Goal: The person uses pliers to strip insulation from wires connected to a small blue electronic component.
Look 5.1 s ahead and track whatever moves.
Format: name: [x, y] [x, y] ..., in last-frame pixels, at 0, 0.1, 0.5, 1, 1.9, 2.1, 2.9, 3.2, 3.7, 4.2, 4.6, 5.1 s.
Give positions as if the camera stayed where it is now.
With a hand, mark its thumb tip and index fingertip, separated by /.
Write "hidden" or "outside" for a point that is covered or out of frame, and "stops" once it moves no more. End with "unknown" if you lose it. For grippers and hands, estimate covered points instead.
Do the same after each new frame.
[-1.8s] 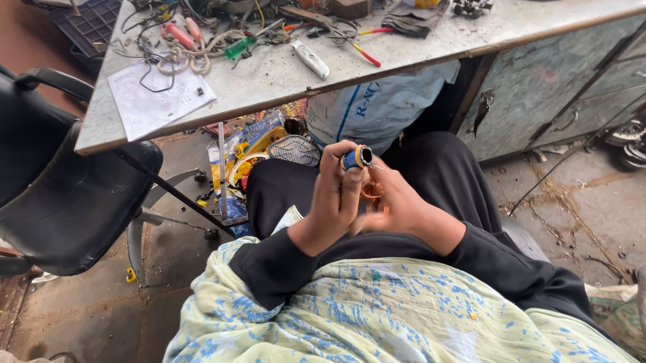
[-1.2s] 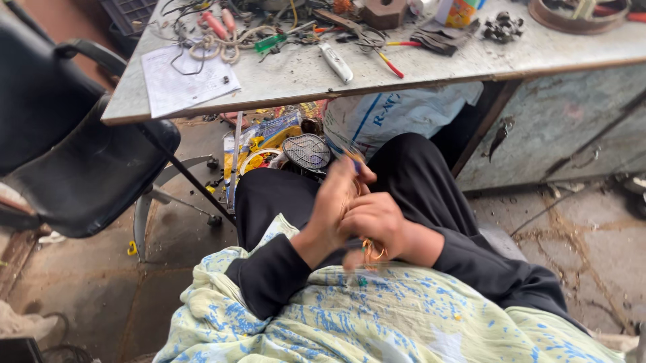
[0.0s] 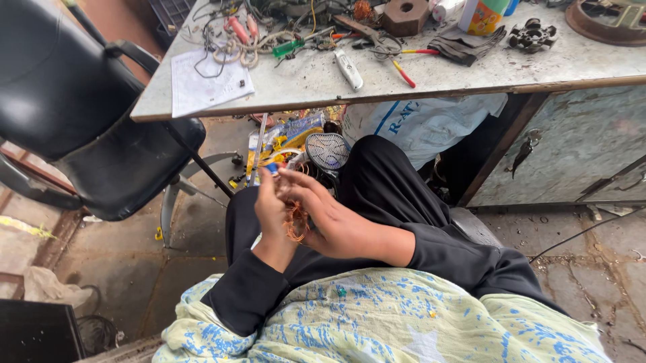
small blue cylindrical coil component: [271, 168] [250, 162] [268, 174] [291, 177] [297, 168] [291, 163] [254, 129] [272, 130] [332, 146] [382, 173] [406, 184] [414, 206]
bundle of copper wire: [296, 223] [282, 216] [312, 223] [353, 255] hidden hidden hidden hidden hidden hidden hidden hidden
left hand: [260, 172]/[281, 170] [237, 159]/[259, 164] [261, 178]/[283, 179] [276, 178]/[305, 183] [283, 173]/[307, 170] [276, 164]/[301, 161] [258, 139]/[252, 121] [274, 143]/[268, 123] [329, 155]/[329, 136] [370, 173]/[371, 171] [403, 201]/[402, 173] [410, 216]/[420, 198]
right hand: [298, 232]/[282, 195] [299, 240]/[281, 199] [295, 283]/[292, 215] [318, 252]/[316, 231] [306, 256]/[281, 220] [300, 213]/[290, 195] [331, 43]/[336, 33] [288, 147]/[293, 104] [353, 158]/[352, 150] [411, 182]/[413, 161] [422, 209]/[437, 188] [435, 219]/[436, 212]

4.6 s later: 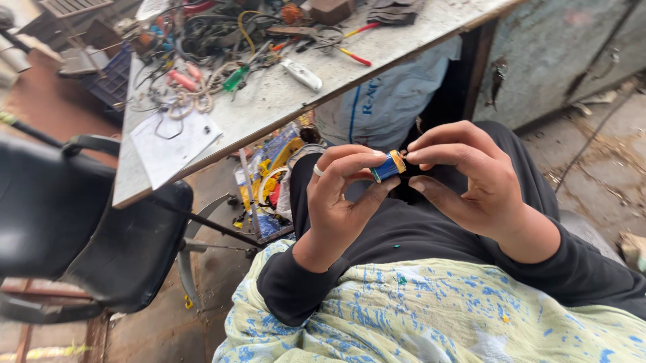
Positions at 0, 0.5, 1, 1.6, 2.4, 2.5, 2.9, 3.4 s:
small blue cylindrical coil component: [388, 166] [404, 183] [392, 174] [358, 159] [272, 171] [279, 181] [283, 199] [286, 203]
left hand: [392, 182]/[379, 159] [405, 193]/[406, 174] [393, 187]/[379, 163] [361, 174]/[348, 171] [272, 186]/[264, 171] [286, 192]/[269, 175] [297, 205]/[273, 191] [300, 209]/[278, 189]
right hand: [413, 181]/[416, 156] [428, 184]/[426, 178] [413, 182]/[418, 182] [379, 166]/[378, 157] [345, 144]/[350, 144] [329, 147]/[338, 140] [308, 186]/[300, 176] [311, 192]/[307, 185]

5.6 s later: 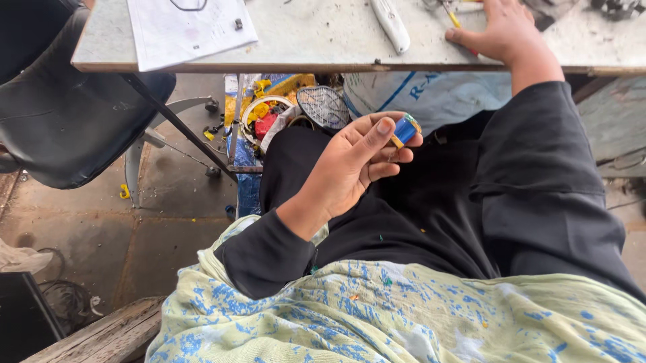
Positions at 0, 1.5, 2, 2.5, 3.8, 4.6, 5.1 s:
small blue cylindrical coil component: [405, 130] [483, 240] [441, 188] [430, 178] [451, 192] [445, 191] [457, 182]
pliers with red and yellow handles: hidden [419, 162] [485, 208] [478, 204] [493, 217] [481, 193] [490, 202]
left hand: [384, 121]/[407, 118] [460, 248]/[460, 217] [426, 205]/[425, 167] [412, 185]/[416, 160] [424, 194]/[443, 173] [431, 198]/[452, 172] [442, 206]/[453, 166]

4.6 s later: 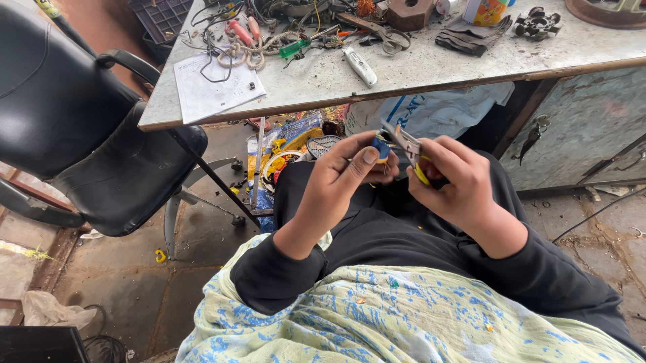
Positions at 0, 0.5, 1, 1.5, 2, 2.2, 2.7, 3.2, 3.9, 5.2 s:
small blue cylindrical coil component: [381, 149] [387, 141] [378, 144] [385, 144] [376, 151] [371, 152] [382, 177] [328, 150] [258, 188] [323, 136]
pliers with red and yellow handles: [412, 151] [411, 150] [409, 155] [410, 152] [404, 159] [402, 157] [540, 73] [364, 156] [306, 181] [389, 164]
left hand: [368, 152]/[387, 138] [375, 156]/[386, 133] [376, 160]/[381, 133] [373, 159]/[389, 142] [359, 154]/[385, 156] [360, 157]/[382, 153] [375, 192]/[382, 168] [327, 162]/[324, 139] [270, 162]/[252, 145] [336, 145]/[307, 120]
right hand: [412, 172]/[413, 142] [411, 172]/[423, 125] [410, 182]/[407, 152] [410, 170]/[418, 126] [409, 189]/[396, 171] [409, 184]/[391, 172] [513, 105]/[500, 92] [369, 179]/[366, 136] [336, 212]/[322, 178] [391, 202]/[408, 152]

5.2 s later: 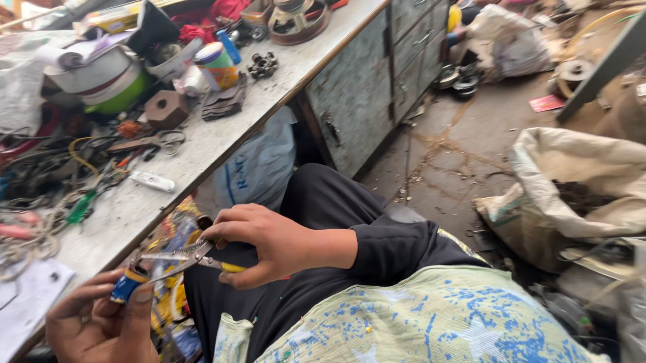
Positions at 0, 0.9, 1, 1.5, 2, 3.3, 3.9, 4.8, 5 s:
small blue cylindrical coil component: [128, 284] [255, 194] [254, 197] [268, 199] [263, 203] [273, 198] [283, 199] [259, 216] [256, 249]
pliers with red and yellow handles: [198, 257] [293, 199] [297, 196] [308, 198] [305, 198] [301, 197] [308, 197] [295, 210] [293, 216]
left hand: [146, 281]/[102, 286] [243, 205]/[248, 184] [245, 207]/[251, 185] [258, 211]/[265, 195] [261, 218]/[256, 199] [264, 207]/[268, 193] [267, 205]/[280, 192] [248, 227]/[262, 200] [249, 258]/[256, 232]
right hand: [228, 278]/[204, 236] [299, 218]/[293, 182] [304, 215]/[298, 179] [312, 212]/[304, 183] [309, 220]/[298, 181] [305, 210]/[299, 172] [310, 213]/[301, 175] [305, 226]/[292, 191] [299, 242]/[288, 210]

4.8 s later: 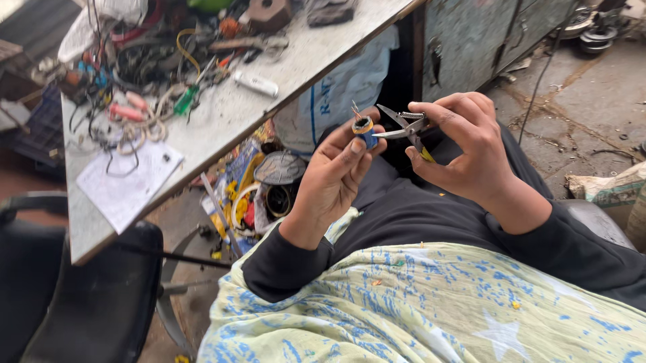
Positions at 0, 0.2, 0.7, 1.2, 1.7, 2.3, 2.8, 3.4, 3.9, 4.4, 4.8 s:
small blue cylindrical coil component: [365, 133] [361, 166] [356, 162] [333, 158] [331, 155] [342, 154] [345, 154] [329, 149] [335, 150] [350, 155] [344, 150]
pliers with red and yellow handles: [411, 132] [401, 140] [376, 173] [365, 148] [359, 155] [367, 154] [376, 151] [474, 82] [494, 69] [378, 153] [378, 151]
left hand: [355, 142]/[368, 117] [353, 174]/[363, 148] [351, 173]/[359, 154] [321, 163]/[337, 149] [326, 168]/[334, 149] [337, 165]/[346, 151] [338, 165]/[348, 148] [324, 160]/[330, 146] [329, 158]/[339, 146] [349, 165]/[352, 151] [343, 161]/[348, 143]
right hand: [414, 152]/[416, 109] [401, 169]/[397, 132] [394, 228]/[365, 163] [374, 188]/[372, 133] [384, 182]/[372, 138] [385, 185]/[375, 138] [390, 182]/[384, 145] [454, 112]/[483, 62] [482, 88]/[495, 48] [398, 180]/[384, 134] [408, 175]/[395, 141]

